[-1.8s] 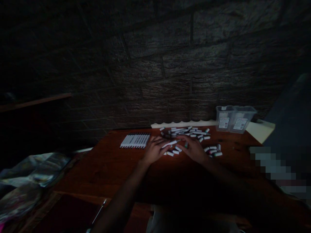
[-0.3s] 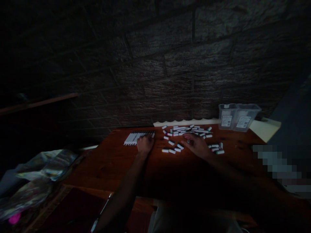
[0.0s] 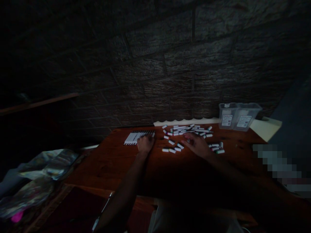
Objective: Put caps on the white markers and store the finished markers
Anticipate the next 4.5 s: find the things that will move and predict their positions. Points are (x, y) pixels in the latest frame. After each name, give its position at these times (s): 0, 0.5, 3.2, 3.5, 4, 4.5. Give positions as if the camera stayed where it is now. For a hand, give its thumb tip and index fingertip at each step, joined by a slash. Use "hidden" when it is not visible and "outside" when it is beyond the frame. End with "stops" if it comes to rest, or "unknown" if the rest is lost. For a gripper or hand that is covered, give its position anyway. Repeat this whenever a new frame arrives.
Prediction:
left hand: (152, 138)/(151, 138) (150, 138)/(149, 137) (126, 137)/(124, 137) (146, 128)/(146, 127) (184, 133)/(187, 132) (180, 130)/(184, 126)
right hand: (183, 141)/(183, 137) (183, 141)/(183, 136) (185, 141)/(184, 140) (188, 136)/(187, 136) (202, 127)/(199, 127) (203, 126)/(201, 126)

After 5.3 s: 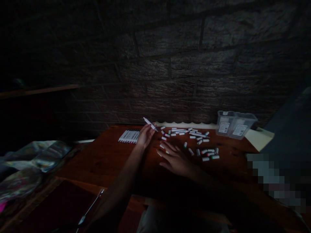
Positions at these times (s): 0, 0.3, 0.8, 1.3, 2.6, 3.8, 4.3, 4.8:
white marker: (150, 124) (151, 126) (156, 130) (154, 137) (150, 135) (149, 135) (147, 138) (147, 138)
left hand: (151, 126)/(151, 124) (150, 125)/(150, 122) (158, 130)/(156, 132) (154, 137)/(152, 139) (149, 137)/(148, 138) (149, 137)/(148, 138) (161, 138)/(162, 140) unknown
right hand: (162, 163)/(158, 150) (168, 155)/(165, 148) (179, 148)/(176, 139) (179, 147)/(177, 139) (178, 149)/(176, 141) (179, 148)/(177, 140) (188, 131)/(183, 130) (187, 132)/(184, 132)

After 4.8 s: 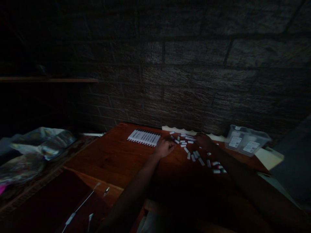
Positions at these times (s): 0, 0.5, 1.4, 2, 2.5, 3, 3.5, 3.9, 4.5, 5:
white marker: (190, 138) (184, 142) (165, 139) (161, 139) (162, 138) (161, 139) (162, 137) (162, 138) (161, 141) (161, 141)
white marker: hidden (190, 136) (190, 136) (190, 136) (190, 136) (190, 136) (190, 136) (188, 136) (182, 141) (182, 141)
right hand: (197, 141)/(194, 140) (186, 150)/(185, 148) (192, 148)/(190, 148) (192, 149)/(190, 150) (193, 149)/(190, 150) (193, 148)/(190, 150) (195, 146)/(191, 145) (191, 137)/(190, 136) (188, 147)/(186, 146) (185, 148)/(184, 148)

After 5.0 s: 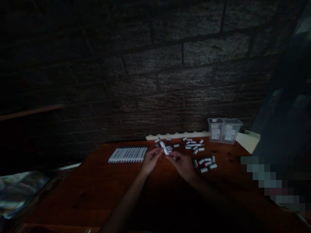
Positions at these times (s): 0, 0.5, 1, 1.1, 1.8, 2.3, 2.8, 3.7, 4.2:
white marker: (164, 148) (151, 151) (150, 151) (148, 150) (149, 150) (148, 149) (146, 151) stops
white marker: hidden hidden hidden hidden hidden (196, 143) (184, 144) (158, 147) (152, 149)
left hand: (163, 150)/(165, 149) (152, 151)/(150, 153) (150, 154)/(147, 156) (148, 153)/(146, 155) (148, 152)/(146, 153) (149, 151)/(146, 152) (147, 150)/(145, 151) (158, 150)/(157, 150) (152, 151)/(150, 153)
right hand: (168, 155)/(167, 154) (171, 154)/(170, 154) (172, 154)/(171, 157) (172, 154)/(171, 158) (172, 154)/(172, 157) (205, 145)/(202, 143) unknown

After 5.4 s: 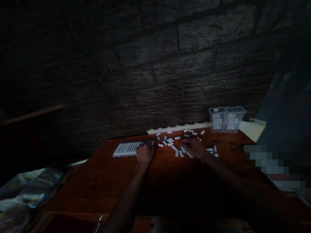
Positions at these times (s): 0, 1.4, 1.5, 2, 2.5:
pile of white marker caps: (184, 144) (183, 145) (181, 146) (183, 147) (178, 144)
left hand: (152, 146)/(151, 144) (173, 136)/(171, 132) (178, 138)/(176, 133) (180, 151)/(176, 136) (155, 145)/(152, 145)
right hand: (181, 144)/(180, 146) (184, 131)/(185, 131) (182, 133)/(182, 133) (204, 161)/(204, 140) (185, 150)/(188, 135)

